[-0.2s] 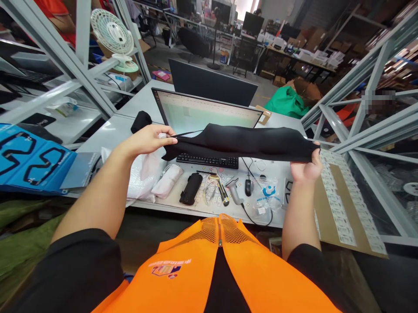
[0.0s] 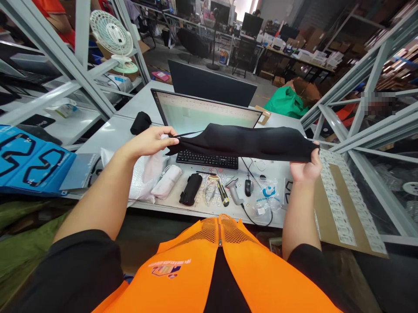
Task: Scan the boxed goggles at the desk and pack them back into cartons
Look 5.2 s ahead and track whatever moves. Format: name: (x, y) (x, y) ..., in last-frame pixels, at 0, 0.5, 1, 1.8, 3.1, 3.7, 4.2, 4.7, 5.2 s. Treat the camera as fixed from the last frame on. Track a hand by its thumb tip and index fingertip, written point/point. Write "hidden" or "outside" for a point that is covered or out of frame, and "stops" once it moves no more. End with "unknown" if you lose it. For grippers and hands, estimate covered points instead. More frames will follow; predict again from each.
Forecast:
black bra: (243, 143) (248, 156) (254, 159) (249, 154) (254, 179) (233, 137) (234, 134) (230, 151) (243, 154)
white tissue: (153, 169) (164, 176) (163, 174) (156, 151) (212, 182) (220, 89) (203, 89) (188, 89) (176, 89)
left hand: (181, 143)/(174, 142) (189, 152)/(182, 148) (184, 141)/(182, 140) (166, 111)/(163, 111) (248, 156)/(249, 148) (332, 6)/(280, 59) unknown
right hand: (316, 146)/(316, 143) (311, 148)/(315, 139) (315, 149)/(315, 139) (315, 149)/(309, 145) (293, 142)/(280, 154) (233, 158)/(235, 152) (232, 150)/(231, 150) (240, 160)/(235, 154) (257, 158)/(253, 151)

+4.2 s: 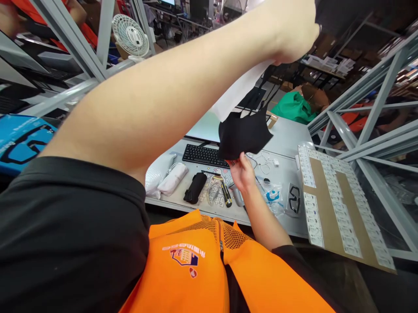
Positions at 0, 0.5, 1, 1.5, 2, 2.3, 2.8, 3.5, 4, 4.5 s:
black bra: (243, 136) (239, 152) (251, 156) (254, 158) (255, 160) (255, 161) (254, 159) (240, 144) (237, 138) (243, 141)
white tissue: (218, 91) (203, 91) (191, 90) (189, 98) (191, 98) (191, 97) (190, 96) (204, 82) (209, 74) (211, 82)
right hand: (240, 151)/(239, 151) (248, 161)/(242, 155) (265, 160)/(260, 153) (272, 163)/(265, 155) (274, 164)/(268, 156) (276, 164)/(268, 157) (277, 164)/(270, 158) (248, 165)/(251, 144) (259, 164)/(262, 156) (270, 57)/(263, 71)

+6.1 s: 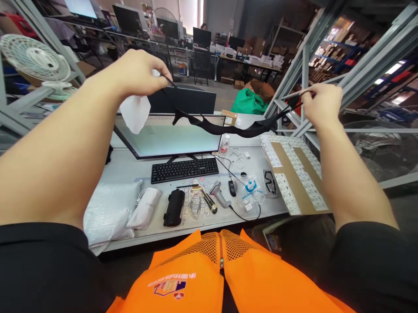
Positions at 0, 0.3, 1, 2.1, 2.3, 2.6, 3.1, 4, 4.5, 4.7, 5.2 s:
black bra: (232, 130) (236, 149) (259, 135) (277, 108) (291, 98) (288, 105) (275, 130) (264, 156) (228, 159) (232, 159) (252, 152)
white tissue: (135, 113) (160, 116) (204, 112) (209, 74) (202, 68) (208, 80) (253, 105) (233, 153) (223, 178) (227, 176) (245, 169)
left hand: (167, 82)/(170, 81) (187, 92)/(191, 92) (229, 80)/(228, 87) (238, 41)/(225, 38) (228, 26)/(214, 26) (233, 40)/(222, 43) (280, 84)/(280, 84) (244, 174)/(236, 159) (224, 149)/(224, 152) (230, 147)/(229, 151) (249, 141)/(250, 141)

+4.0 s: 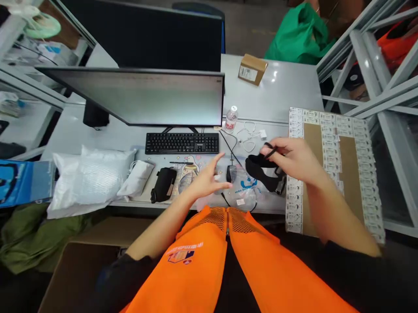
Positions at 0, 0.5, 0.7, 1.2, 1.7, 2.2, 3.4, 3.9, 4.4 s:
black bra: (265, 171) (216, 153) (222, 154) (260, 144) (253, 159) (252, 161) (238, 192) (233, 189) (248, 186)
white tissue: (217, 153) (201, 180) (207, 179) (241, 168) (234, 173) (231, 177) (209, 201) (203, 198) (210, 202)
clear plastic bag with blue logo: (245, 190) (245, 190) (245, 190) (242, 192) (242, 189) (244, 190) (247, 208) (247, 198) (252, 187)
left hand: (231, 182)/(229, 155) (212, 137)/(215, 140) (220, 136)/(221, 140) (259, 126)/(261, 127) (253, 149)/(255, 150) (253, 153)/(253, 157) (237, 214)/(238, 216) (228, 216)/(235, 214) (238, 203)/(247, 196)
right hand: (258, 151)/(259, 155) (256, 163)/(253, 147) (256, 180)/(252, 169) (253, 183)/(252, 183) (253, 178)/(254, 178) (254, 177)/(255, 177) (248, 199)/(249, 200) (253, 188)/(251, 191) (270, 180)/(267, 181)

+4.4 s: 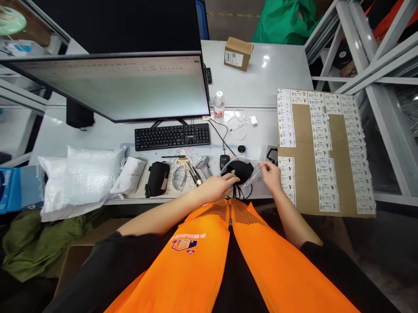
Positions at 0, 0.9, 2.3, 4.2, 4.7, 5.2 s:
black bra: (238, 171) (237, 185) (240, 148) hidden hidden hidden
white tissue: (204, 192) (219, 198) (219, 166) hidden hidden (183, 192)
clear plastic bag with blue logo: (244, 173) (239, 187) (244, 146) hidden hidden hidden
left hand: (230, 189)/(238, 181) (235, 177)/(231, 182) (237, 135)/(236, 143) unknown
right hand: (261, 164)/(258, 166) (250, 175)/(250, 179) (256, 150)/(254, 111) unknown

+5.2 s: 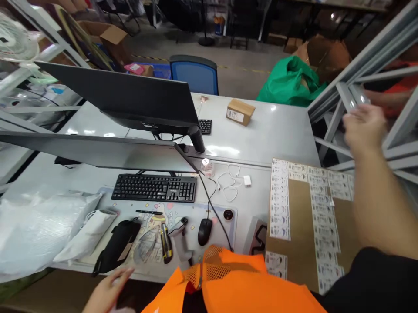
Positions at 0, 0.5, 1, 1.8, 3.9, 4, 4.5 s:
white tissue: (123, 310) (183, 295) (137, 307) (136, 301) outside (229, 297) outside
gray barcode scanner: (181, 239) (181, 239) (181, 239) (181, 239) (292, 304) outside outside
left hand: (137, 268)/(131, 274) (184, 248)/(186, 248) (137, 297)/(150, 282) (125, 293)/(138, 278) (217, 262)/(224, 251) (250, 263)/(252, 254) (287, 295)/(270, 283)
right hand: (341, 120)/(353, 107) (182, 283)/(185, 285) outside outside/(154, 301) outside outside outside

